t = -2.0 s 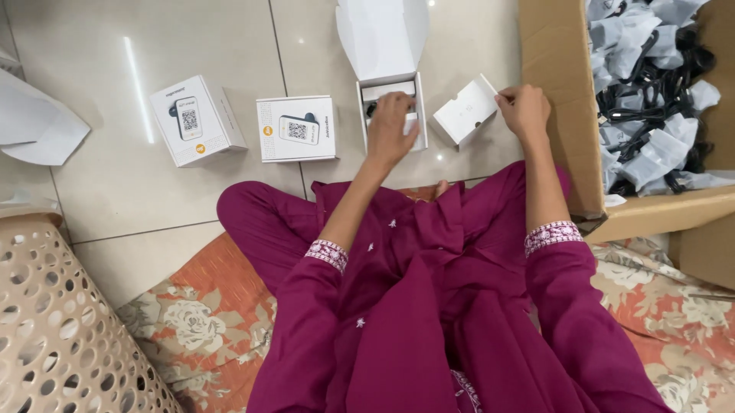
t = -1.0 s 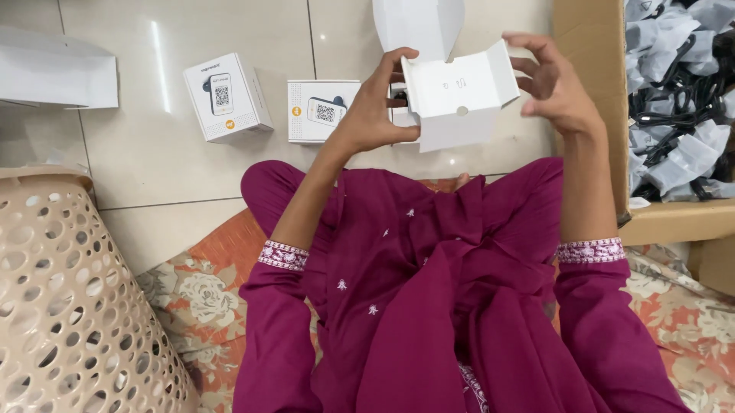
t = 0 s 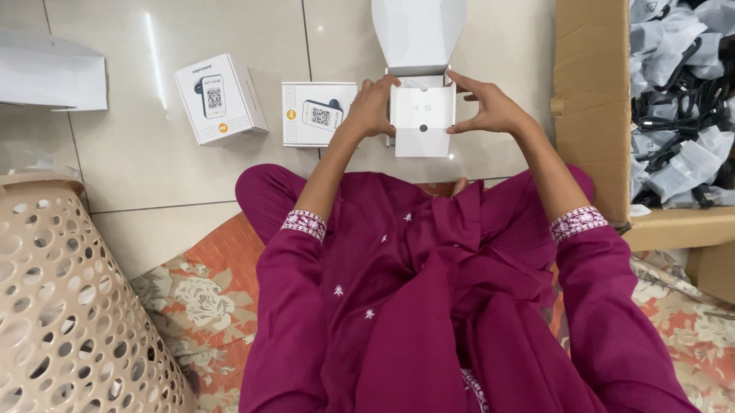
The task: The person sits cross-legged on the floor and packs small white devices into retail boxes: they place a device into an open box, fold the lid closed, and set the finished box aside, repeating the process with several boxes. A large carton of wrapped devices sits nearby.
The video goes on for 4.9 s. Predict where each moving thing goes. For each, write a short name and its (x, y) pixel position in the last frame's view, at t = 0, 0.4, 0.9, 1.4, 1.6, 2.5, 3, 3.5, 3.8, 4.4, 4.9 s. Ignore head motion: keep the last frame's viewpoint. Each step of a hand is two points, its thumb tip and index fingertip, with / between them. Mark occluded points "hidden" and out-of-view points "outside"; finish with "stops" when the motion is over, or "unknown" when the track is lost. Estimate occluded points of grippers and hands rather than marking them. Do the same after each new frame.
white retail box with QR code picture: (420, 106) (420, 106) (425, 100) (418, 91) (419, 91) (420, 101) (433, 112) (435, 123) (428, 124) (441, 102) outside
white folded cardboard insert: (421, 115) (419, 113) (422, 105) (418, 84) (415, 84) (426, 104) hidden hidden hidden hidden hidden
left hand: (392, 135)/(393, 84) (395, 125)/(400, 85) (399, 125)/(392, 87) (396, 125)/(393, 82) (396, 123)/(391, 80) (397, 83)/(394, 74) (402, 129)/(390, 103) (420, 147)/(370, 92) (405, 158)/(389, 129) (421, 91)/(394, 61) (706, 266)/(732, 217)
right hand: (450, 134)/(447, 70) (445, 140)/(446, 73) (430, 111)/(431, 92) (425, 101)/(415, 88) (425, 103)/(415, 86) (467, 70)/(476, 79) (449, 118)/(461, 101) (452, 156)/(514, 88) (449, 173)/(453, 131) (462, 94)/(476, 56) (714, 288)/(715, 277)

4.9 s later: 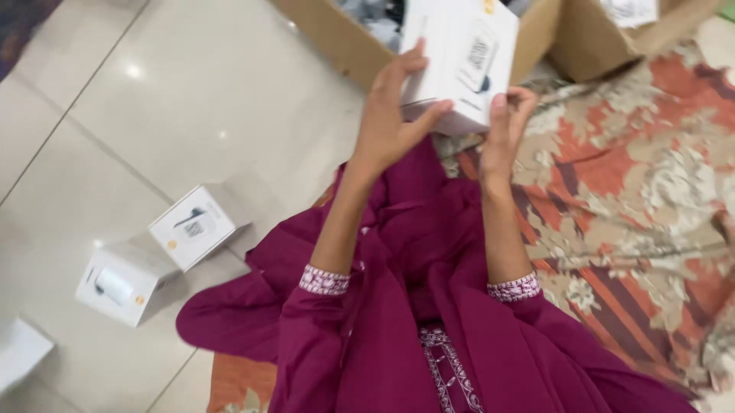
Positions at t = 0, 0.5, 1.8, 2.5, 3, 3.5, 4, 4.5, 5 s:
white retail box with QR code picture: (457, 63) (627, 143) (435, 332) (435, 332) hidden hidden hidden hidden hidden
white retail box with QR code picture: (195, 227) (195, 227) (231, 193) (235, 211) (237, 217) (240, 226) (247, 211) (246, 210) (239, 209)
white folded cardboard insert: hidden hidden hidden hidden hidden (247, 206) (247, 208) (234, 171) (314, 145)
left hand: (445, 105)/(421, 61) (519, 135)/(528, 99) (229, 219)/(228, 218) (216, 220)/(245, 221) (259, 243)/(252, 239) (287, 216)/(257, 208) (248, 243)/(230, 230) (251, 239)/(236, 227) (251, 239)/(226, 222)
right hand: (503, 100)/(507, 89) (561, 112)/(607, 87) (254, 192)/(253, 178) (274, 219)/(223, 231) (230, 216)/(232, 208) (205, 192)/(195, 180) (254, 212)/(226, 197) (243, 178)/(212, 143) (273, 209)/(258, 201)

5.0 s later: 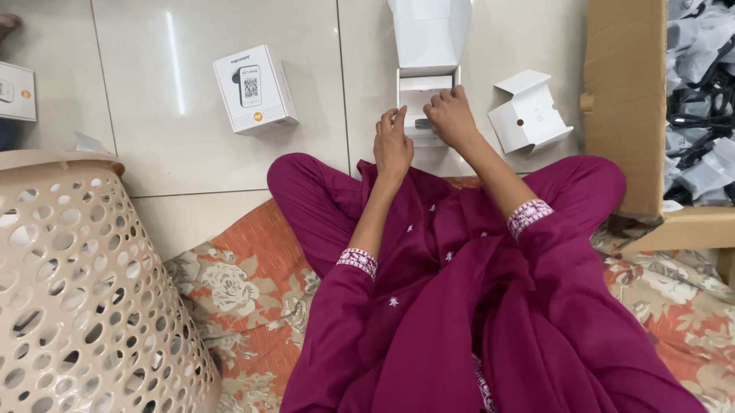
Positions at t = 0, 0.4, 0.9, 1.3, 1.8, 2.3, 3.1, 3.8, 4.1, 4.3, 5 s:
white retail box with QR code picture: (428, 107) (422, 112) (445, 112) (445, 112) (445, 112) (445, 112) (445, 112) (435, 111) (441, 105) stops
white folded cardboard insert: (528, 114) (528, 114) (525, 100) (546, 109) stops
coiled black cable: hidden hidden hidden hidden outside (443, 104) (432, 103) (421, 106) (432, 96) (431, 92) hidden
small plastic-wrapped adapter: hidden hidden hidden hidden outside (413, 91) (459, 125) (445, 115) (443, 113) (442, 106) (439, 101)
left hand: (402, 137)/(402, 107) (403, 113)/(403, 106) (454, 95)/(463, 71) (728, 64)/outside outside/(730, 11) (419, 105)/(418, 104) (464, 136)/(463, 109) (405, 121)/(410, 118) (419, 105)/(419, 103) stops
right hand: (435, 131)/(434, 114) (432, 114)/(435, 118) (517, 86)/(525, 73) (728, 119)/(724, 111) outside (452, 114)/(451, 103) (456, 111)/(451, 108) (447, 133)/(449, 104) (447, 132)/(448, 101) (448, 121)/(445, 92) (456, 111)/(448, 84)

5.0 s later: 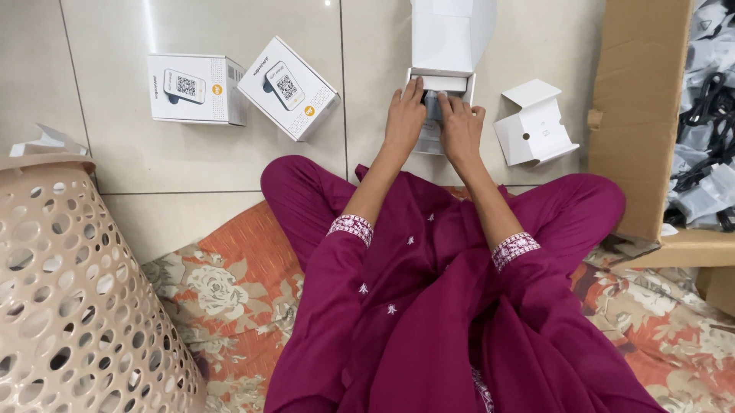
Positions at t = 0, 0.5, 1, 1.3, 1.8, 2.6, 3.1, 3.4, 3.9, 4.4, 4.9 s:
white folded cardboard insert: (535, 124) (535, 124) (535, 124) (535, 124) (535, 124) (508, 99) (437, 103) (440, 100) (432, 99) (431, 98) (427, 87)
left hand: (414, 114)/(415, 109) (414, 114)/(415, 110) (417, 109)/(412, 102) (418, 110)/(412, 101) (422, 105)/(436, 83) (463, 114)/(486, 54) (403, 112)/(410, 62) (412, 108)/(416, 56) (398, 116)/(402, 64) (397, 110)/(405, 62) (405, 132)/(412, 77)
right hand: (448, 120)/(441, 92) (442, 112)/(441, 96) (438, 112)/(438, 98) (440, 110)/(442, 98) (469, 124)/(474, 97) (524, 130)/(549, 77) (463, 124)/(469, 75) (465, 124)/(471, 72) (460, 121)/(461, 61) (449, 139)/(460, 67) (442, 109)/(446, 76)

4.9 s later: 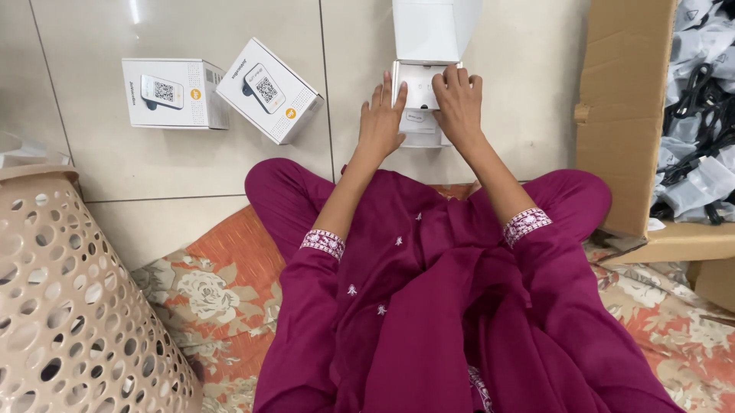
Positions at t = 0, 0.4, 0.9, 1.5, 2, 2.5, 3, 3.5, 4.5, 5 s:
white retail box with QR code picture: (423, 104) (428, 110) (439, 103) (435, 103) (431, 98) (440, 100) (440, 105) (441, 98) outside (672, 358)
white folded cardboard insert: (419, 91) (428, 103) hidden hidden hidden hidden hidden hidden hidden hidden
left hand: (399, 136)/(404, 81) (407, 30)/(402, 26) (398, 116)/(392, 96) (402, 132)/(361, 90) (397, 135)/(390, 106) (420, 77)/(410, 84) (414, 76)/(404, 102) (412, 68)/(402, 93) (709, 379)/(716, 336) (544, 150)/(550, 115)
right hand: (435, 112)/(438, 79) (476, 23)/(482, 27) (468, 104)/(471, 111) (456, 130)/(513, 88) (452, 155)/(456, 110) (475, 86)/(474, 60) (482, 58)/(472, 78) (497, 50)/(466, 79) outside (570, 153)/(625, 130)

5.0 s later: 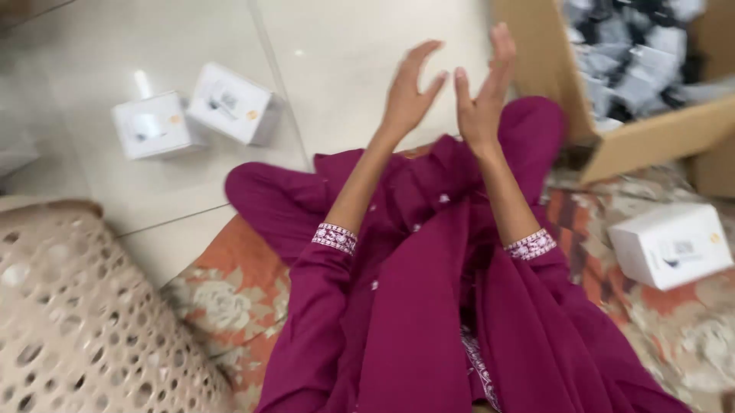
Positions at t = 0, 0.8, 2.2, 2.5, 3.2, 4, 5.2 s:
white retail box with QR code picture: (233, 103) (316, 73) (333, 98) (341, 101) (344, 104) (358, 115) (346, 111)
white folded cardboard insert: hidden hidden hidden (338, 99) (339, 104) (392, 41) (391, 25)
left hand: (444, 78)/(436, 44) (285, 116)/(283, 113) (365, 136)/(344, 113) (356, 134)/(342, 119) (320, 128)/(317, 114) (325, 133)/(318, 116) (321, 131)/(309, 113)
right hand: (458, 71)/(494, 32) (369, 74)/(389, 53) (337, 91)/(340, 84) unknown

